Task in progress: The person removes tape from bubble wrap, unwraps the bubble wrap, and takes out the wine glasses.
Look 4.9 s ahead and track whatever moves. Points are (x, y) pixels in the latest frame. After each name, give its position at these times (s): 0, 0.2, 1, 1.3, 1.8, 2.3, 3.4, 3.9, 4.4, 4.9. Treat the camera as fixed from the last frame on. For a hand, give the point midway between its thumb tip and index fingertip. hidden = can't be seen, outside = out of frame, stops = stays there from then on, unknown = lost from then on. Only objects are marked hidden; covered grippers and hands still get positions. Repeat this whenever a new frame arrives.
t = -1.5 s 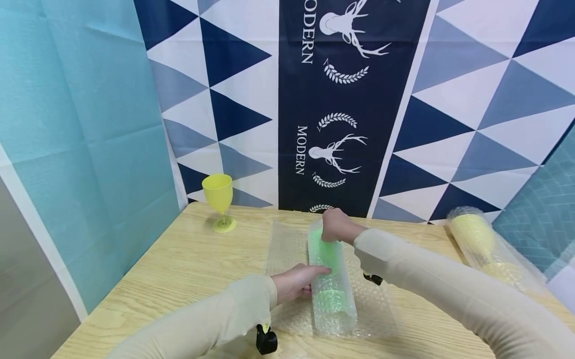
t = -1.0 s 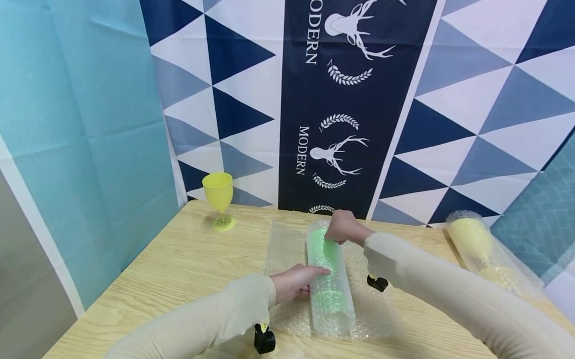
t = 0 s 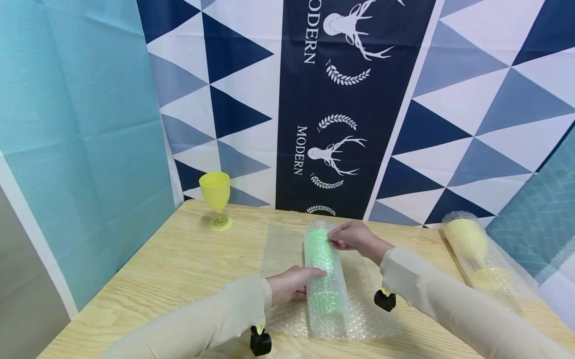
green plastic wine glass: (323, 269) (324, 269) (324, 270) (324, 270) (323, 269) (323, 268) (322, 269) (322, 269) (331, 268) (336, 266)
clear bubble wrap sheet: (325, 278) (325, 278) (333, 279) (340, 279) (342, 279) (341, 278) (335, 278) stops
left hand: (330, 275) (330, 275) (330, 276) (330, 277) (329, 276) (328, 276) (329, 276) (328, 276) (323, 270) (336, 256)
right hand: (338, 238) (338, 238) (358, 241) (374, 247) (383, 256) (384, 257) (354, 291) (357, 302) (357, 307) (356, 308)

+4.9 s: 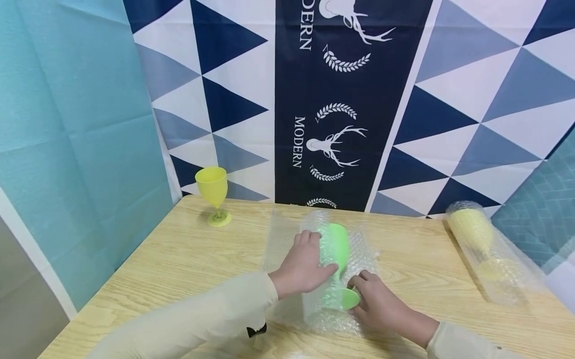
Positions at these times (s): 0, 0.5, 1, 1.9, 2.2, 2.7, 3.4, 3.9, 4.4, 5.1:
clear bubble wrap sheet: (334, 274) (330, 274) (321, 276) (311, 278) stops
left hand: (337, 250) (341, 262) (310, 276) (275, 282) (271, 283) (271, 286) (296, 292) (296, 291) (294, 293) (277, 292)

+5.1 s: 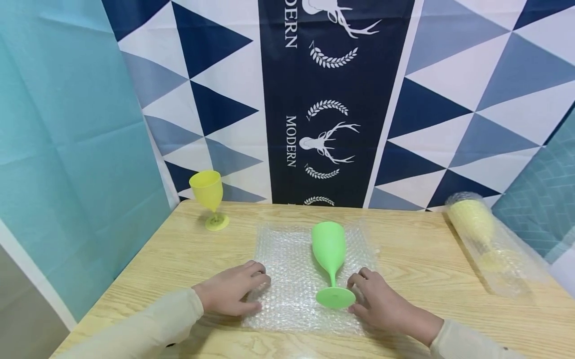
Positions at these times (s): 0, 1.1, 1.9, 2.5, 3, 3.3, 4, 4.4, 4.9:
left hand: (275, 294) (273, 275) (298, 226) (310, 208) (317, 212) (323, 217) (331, 226) (337, 228) (340, 227)

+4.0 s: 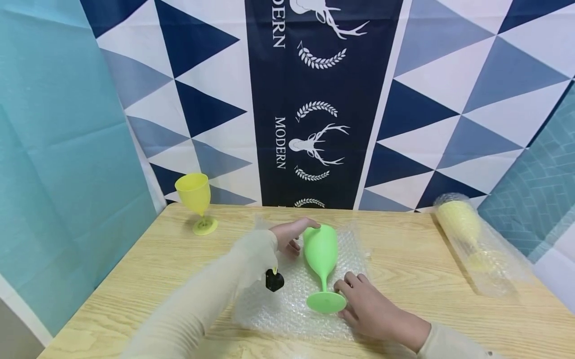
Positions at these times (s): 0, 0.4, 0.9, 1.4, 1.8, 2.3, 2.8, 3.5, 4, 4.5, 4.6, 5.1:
green plastic wine glass: (322, 262) (321, 263) (322, 262) (321, 263) (323, 264) (322, 262) (318, 259) (311, 272) (314, 282) (311, 285) (307, 282) (276, 239)
left hand: (321, 229) (327, 230) (330, 230) (334, 232) (342, 235) (342, 229) (334, 223) (321, 231) (323, 246) (324, 251) (320, 248) (289, 215)

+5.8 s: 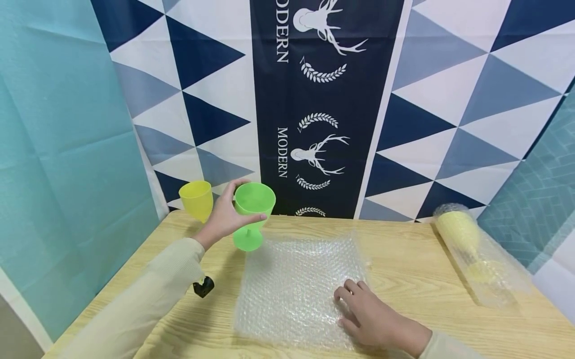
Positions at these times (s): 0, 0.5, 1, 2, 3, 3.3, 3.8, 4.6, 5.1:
green plastic wine glass: (252, 214) (243, 210) (238, 213) stops
left hand: (265, 198) (253, 194) (247, 193) (244, 210) (254, 252) (259, 251) (281, 252) (286, 310) (275, 314)

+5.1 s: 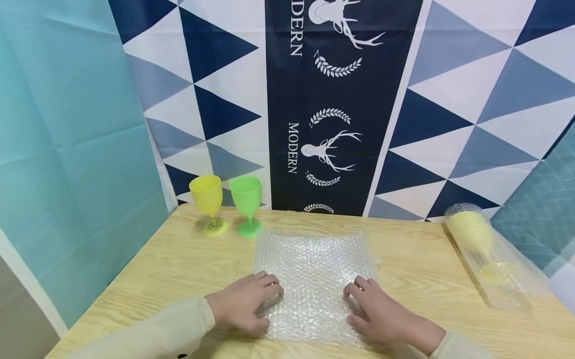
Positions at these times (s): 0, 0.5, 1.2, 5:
right hand: (354, 308) (359, 307) (391, 276) unknown

